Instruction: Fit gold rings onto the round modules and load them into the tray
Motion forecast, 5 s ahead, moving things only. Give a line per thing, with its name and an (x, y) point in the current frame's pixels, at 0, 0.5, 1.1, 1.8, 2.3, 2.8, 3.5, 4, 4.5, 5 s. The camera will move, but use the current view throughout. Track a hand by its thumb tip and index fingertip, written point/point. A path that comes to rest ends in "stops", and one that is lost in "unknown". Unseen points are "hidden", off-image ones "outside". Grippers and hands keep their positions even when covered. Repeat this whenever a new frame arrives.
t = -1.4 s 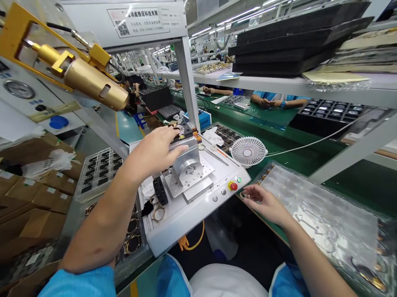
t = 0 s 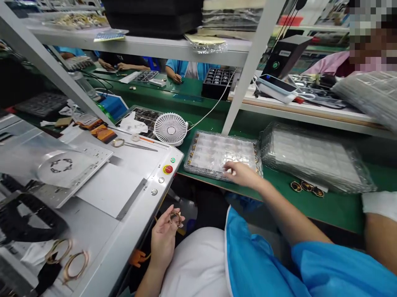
gold watch ring: (176, 219) (178, 221) (167, 236) (160, 244) (155, 248) (151, 249) (178, 232) (176, 231) (158, 231) (159, 233)
round black module: hidden (252, 173) (167, 203) (161, 216) (154, 219) (142, 220) (167, 203) (166, 206) (158, 230) (158, 233)
left hand: (175, 221)/(172, 207) (180, 226)/(177, 211) (160, 257)/(165, 208) (153, 269)/(158, 215) (141, 270)/(154, 219) (140, 274)/(143, 221) (186, 248)/(171, 211) (182, 244)/(166, 214) (165, 244)/(150, 223) (165, 244)/(149, 225)
right hand: (226, 178)/(223, 172) (251, 175)/(249, 176) (169, 199)/(165, 192) (162, 212)/(157, 209) (158, 218)/(157, 225) (139, 181)/(147, 177) (163, 205)/(168, 205) (160, 209)/(172, 206) (152, 237)/(165, 220) (154, 236)/(161, 220)

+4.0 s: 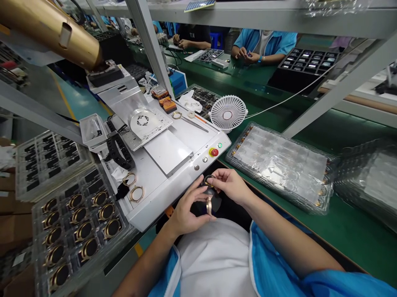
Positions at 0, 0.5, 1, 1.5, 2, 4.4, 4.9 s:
gold watch ring: (209, 205) (196, 197) (193, 200) (193, 199) (197, 200) hidden hidden
round black module: (209, 181) (199, 197) (194, 200) (193, 199) (197, 200) hidden hidden
left hand: (212, 218)/(207, 187) (200, 211)/(192, 188) (199, 211)/(190, 190) (198, 210)/(187, 190) (205, 210)/(192, 192) unknown
right hand: (205, 181)/(212, 183) (194, 200)/(205, 192) (195, 200)/(202, 191) (190, 201)/(202, 189) (191, 203)/(204, 198) unknown

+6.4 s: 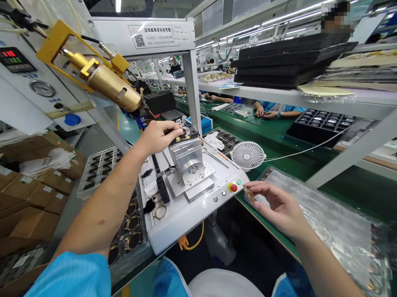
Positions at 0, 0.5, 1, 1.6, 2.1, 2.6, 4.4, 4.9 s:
gold watch ring: (249, 195) (245, 197) (237, 196) (236, 231) (230, 233) (224, 237) (241, 241) (239, 240)
clear plastic tray: (323, 227) (323, 227) (323, 227) (323, 227) (306, 207) (312, 210) hidden hidden
left hand: (181, 131)/(180, 136) (183, 152)/(183, 137) (203, 232)/(203, 219) (238, 236)/(234, 222) (234, 238)/(230, 226) (229, 240)/(226, 230) (248, 246)/(240, 232) (247, 245)/(240, 232)
right hand: (253, 200)/(251, 192) (241, 202)/(239, 186) (235, 202)/(236, 180) (242, 246)/(244, 219) (381, 267)/(375, 281) (379, 266)/(385, 282) unknown

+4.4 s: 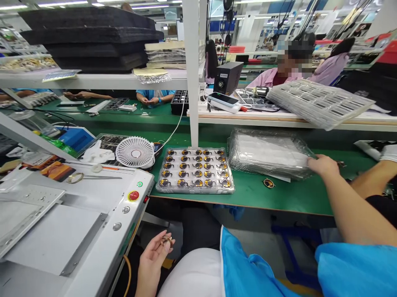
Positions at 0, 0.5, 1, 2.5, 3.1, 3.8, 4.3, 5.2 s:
gold watch ring: (167, 241) (165, 242) (158, 247) outside outside outside (129, 293) outside
round black module: (165, 183) (165, 183) (165, 183) (101, 251) (98, 277) (71, 281) (107, 251) (114, 260)
left hand: (170, 242)/(165, 232) (167, 244)/(164, 233) (160, 250)/(158, 239) outside/(98, 261) outside/(104, 270) outside/(82, 281) outside/(117, 260) outside/(98, 280)

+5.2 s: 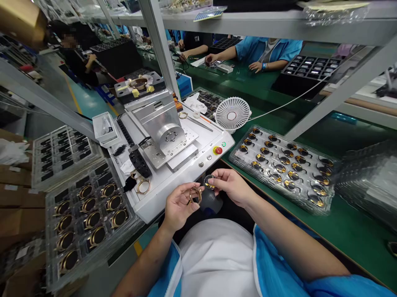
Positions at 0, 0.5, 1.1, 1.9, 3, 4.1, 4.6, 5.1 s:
gold watch ring: (195, 196) (199, 196) (203, 194) (195, 189) (185, 191) hidden hidden hidden
round black module: (209, 181) (200, 196) (203, 194) (195, 189) (185, 191) hidden hidden hidden
left hand: (200, 206)/(195, 185) (203, 210)/(192, 189) (204, 210)/(193, 189) (200, 200)/(189, 184) (198, 197)/(179, 174) (211, 200)/(212, 193) (108, 192)/(104, 182) (84, 196)/(85, 194)
right hand: (205, 182)/(211, 184) (198, 200)/(206, 191) (198, 199)/(204, 189) (189, 192)/(200, 191) (189, 192)/(199, 192) (344, 208)/(346, 219) unknown

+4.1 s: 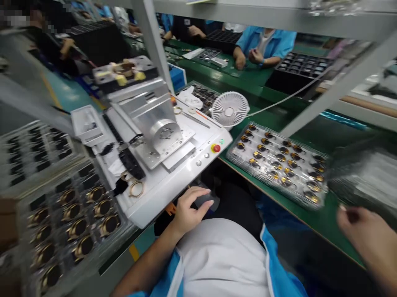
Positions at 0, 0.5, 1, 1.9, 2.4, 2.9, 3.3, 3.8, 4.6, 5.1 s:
gold watch ring: (124, 68) (124, 68) (124, 68) (132, 10) (227, 123) (223, 154) (220, 160) (220, 171) (205, 191) (205, 196)
gold watch ring: hidden hidden (46, 206) (85, 37) (107, 28) (109, 30) (113, 18) (113, 18) (113, 18) hidden
round black module: (240, 145) (240, 145) (240, 145) (240, 145) (240, 145) (240, 145) (240, 145) (240, 145) (241, 143) (234, 157)
left hand: (210, 200)/(211, 193) (94, 197)/(89, 185) (63, 203)/(66, 201) (114, 55)/(116, 81) (127, 70)/(132, 86) (148, 111)/(136, 78) (137, 106)/(125, 69) (205, 192)/(204, 179) (207, 195)/(202, 182) (209, 203)/(204, 187)

